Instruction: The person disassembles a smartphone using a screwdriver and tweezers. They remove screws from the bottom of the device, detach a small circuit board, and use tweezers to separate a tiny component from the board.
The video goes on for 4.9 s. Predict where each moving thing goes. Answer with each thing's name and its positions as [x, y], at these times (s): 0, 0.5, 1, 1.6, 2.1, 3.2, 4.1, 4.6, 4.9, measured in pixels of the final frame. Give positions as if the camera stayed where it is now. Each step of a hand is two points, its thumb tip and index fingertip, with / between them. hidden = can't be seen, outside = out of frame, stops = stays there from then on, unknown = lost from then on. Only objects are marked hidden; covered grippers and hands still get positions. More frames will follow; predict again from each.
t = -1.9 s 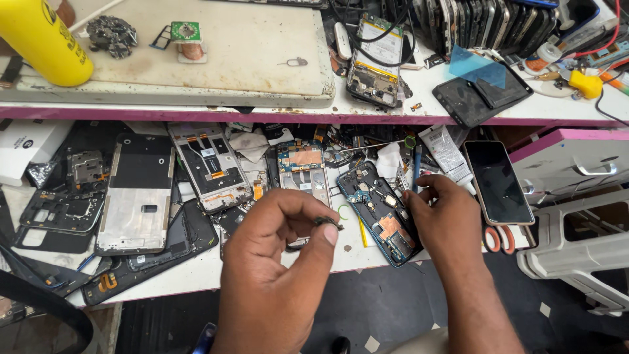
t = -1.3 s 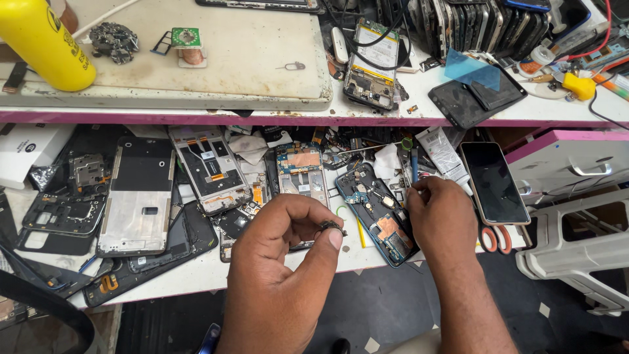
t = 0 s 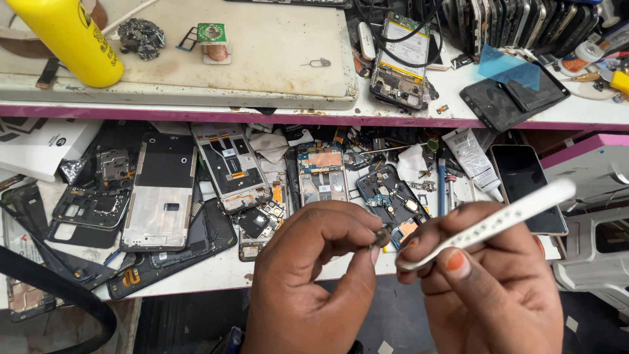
small dark circuit board: [381, 237] [394, 242] [394, 242] [394, 244] [390, 249] [384, 256] [384, 246] [388, 249] [378, 246]
curved metal tweezers: [491, 226] [525, 255] [525, 277] [501, 312] [471, 319] [470, 321] [487, 309] [452, 315] [412, 303]
left hand: [371, 251]/[365, 237] [386, 267]/[382, 241] [379, 262]/[379, 242] [388, 266]/[382, 243] [378, 262]/[380, 251] [379, 267]/[367, 259] [377, 262]/[364, 251] [376, 261]/[375, 252] [364, 264]/[368, 254]
right hand: [456, 258]/[453, 219] [492, 253]/[493, 229] [475, 263]/[499, 247] [433, 273]/[428, 252] [426, 281]/[437, 264] [410, 267]/[394, 240] [455, 299]/[474, 297] [443, 285]/[445, 255] [435, 309]/[426, 290]

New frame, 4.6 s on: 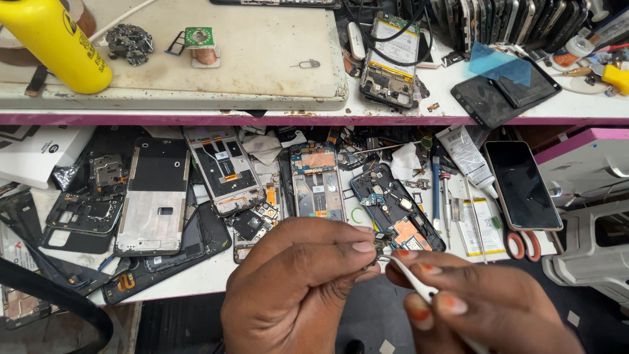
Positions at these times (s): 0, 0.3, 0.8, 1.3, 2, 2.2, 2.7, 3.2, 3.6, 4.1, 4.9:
small dark circuit board: [380, 248] [371, 245] [377, 256] [368, 244] [382, 252] [376, 247] [372, 249] [378, 253] hidden hidden [369, 266]
curved metal tweezers: [447, 313] [411, 301] [493, 316] [490, 323] [501, 315] [465, 328] [478, 267] [483, 320] [413, 322] [420, 327] [471, 320]
left hand: [370, 260]/[367, 251] [357, 263]/[361, 253] [357, 284]/[362, 267] [353, 280]/[353, 266] [372, 284]/[373, 270] [366, 271]/[368, 264] [347, 279]/[354, 265] [377, 274]/[372, 264] [363, 284]/[362, 260] [336, 258]/[340, 238] [356, 247]/[366, 231]
right hand: [438, 283]/[440, 253] [434, 307]/[424, 288] [441, 307]/[462, 291] [442, 272]/[451, 258] [443, 280]/[468, 266] [414, 279]/[424, 273] [462, 296]/[466, 278] [432, 295]/[404, 278] [392, 298]/[400, 291] [396, 269]/[401, 263] [429, 287]/[453, 279]

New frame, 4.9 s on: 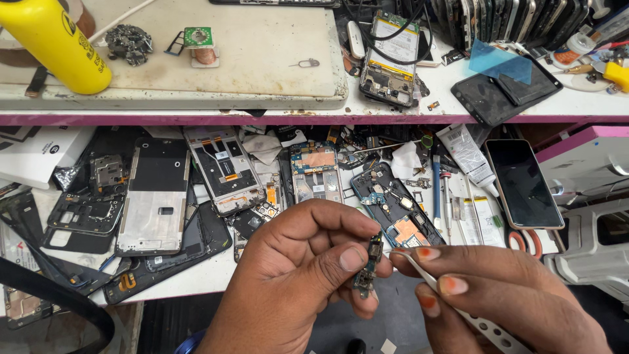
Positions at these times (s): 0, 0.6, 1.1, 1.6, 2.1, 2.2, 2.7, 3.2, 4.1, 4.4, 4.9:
small dark circuit board: [370, 265] [364, 263] [354, 292] [341, 282] [360, 291] [360, 291] [360, 284] [352, 300] [352, 304] [353, 281] [351, 301]
curved metal tweezers: [472, 319] [401, 275] [451, 333] [482, 339] [419, 316] [415, 313] [407, 301] [395, 309] [446, 339] [388, 291] [451, 331]
left hand: [356, 246]/[366, 231] [353, 249]/[366, 235] [352, 272]/[362, 263] [343, 269]/[353, 257] [353, 268]/[370, 254] [353, 267]/[369, 256] [351, 265]/[362, 254] [352, 285]/[368, 272] [356, 292]/[372, 284] [350, 270]/[363, 257] [353, 289]/[368, 280]
right hand: [430, 286]/[453, 278] [405, 289]/[419, 275] [407, 316]/[422, 306] [415, 301]/[413, 271] [430, 327]/[420, 304] [429, 315]/[423, 287] [429, 340]/[428, 308] [414, 337]/[415, 318] [418, 336]/[421, 308] [393, 305]/[400, 296] [397, 311]/[412, 290]

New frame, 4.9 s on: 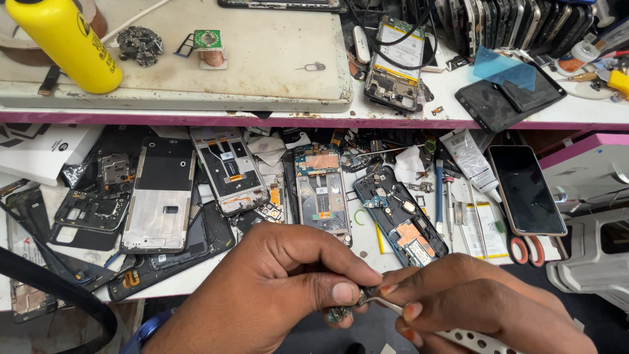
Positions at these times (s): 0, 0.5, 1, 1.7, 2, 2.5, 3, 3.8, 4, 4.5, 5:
small dark circuit board: [353, 304] hidden hidden [388, 306] [390, 308] [373, 306] [365, 333] [378, 311] [378, 310] [360, 302] [358, 322]
curved metal tweezers: [452, 335] [526, 292] [517, 301] [473, 313] [461, 328] [416, 319] [412, 338] [445, 318] [443, 314] [396, 304] [410, 327]
left hand: [355, 292]/[370, 283] [312, 283]/[321, 275] [320, 265]/[325, 261] [378, 283]/[394, 269] [383, 284]/[392, 273] [373, 291]/[384, 274] [365, 315]/[378, 307] [371, 282]/[383, 275] [371, 277]/[379, 275] [360, 281]/[364, 272] [362, 302]/[367, 297]
right hand: [398, 314]/[414, 294] [449, 277]/[459, 273] [420, 266]/[437, 260] [467, 299]/[479, 286] [472, 323]/[468, 301] [418, 350]/[397, 322] outside/[440, 332] [462, 324]/[430, 297] [456, 318]/[425, 298] [398, 325]/[401, 307] outside/[437, 334]

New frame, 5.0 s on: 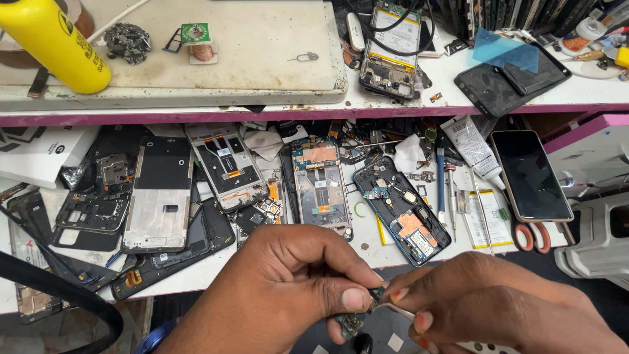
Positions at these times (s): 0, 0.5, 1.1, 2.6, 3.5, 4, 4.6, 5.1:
small dark circuit board: [361, 314] [370, 305] [375, 265] [386, 264] [386, 264] [380, 258] [381, 259] [342, 240]
curved metal tweezers: [413, 318] [445, 338] [513, 302] [450, 326] [438, 316] [409, 305] [449, 313] [469, 310]
left hand: [364, 294]/[370, 289] [357, 278]/[372, 257] [353, 269]/[341, 250] [374, 279]/[363, 275] [364, 278]/[357, 262] [365, 268]/[353, 267] [360, 263]/[353, 265] [318, 242]/[310, 228]
right hand: [433, 349]/[440, 324] [470, 342]/[472, 329] [456, 264]/[439, 250] [426, 291]/[442, 271] [433, 289]/[410, 292] [409, 316]/[414, 292] [430, 308]/[449, 291] [441, 276]/[423, 241]

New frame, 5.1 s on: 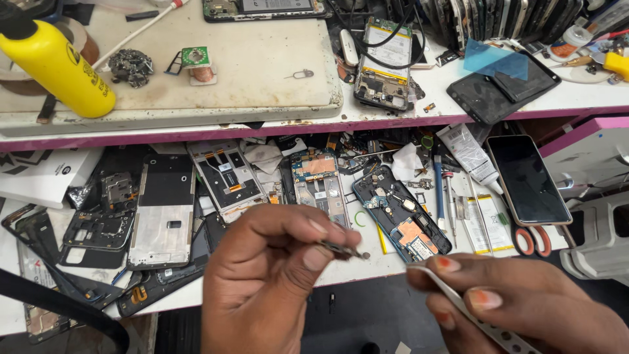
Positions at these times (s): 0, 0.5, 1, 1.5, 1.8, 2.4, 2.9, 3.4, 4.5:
small dark circuit board: [343, 251] [370, 287] hidden hidden hidden hidden [365, 250] [395, 255] [372, 241]
curved metal tweezers: [472, 317] [415, 317] [452, 344] [566, 228] [602, 208] [459, 208] stops
blue-handled brush: [438, 189] [438, 189] [438, 189] [438, 189] [438, 189] [438, 189] [438, 189] [437, 185] [473, 284]
left hand: [319, 254]/[311, 240] [350, 273]/[351, 254] [342, 276]/[362, 272] [339, 292]/[349, 280] [343, 291]/[346, 284] [332, 286]/[340, 279] [353, 261]/[366, 244] [377, 256]/[380, 246] [357, 249]/[359, 235]
right hand: [443, 283]/[423, 248] [443, 335]/[431, 296] [421, 335]/[420, 316] [520, 219]/[547, 206] [556, 191]/[583, 175] [483, 215]/[492, 199] [448, 210]/[459, 210] [438, 207]/[452, 209] [428, 267]/[433, 252]

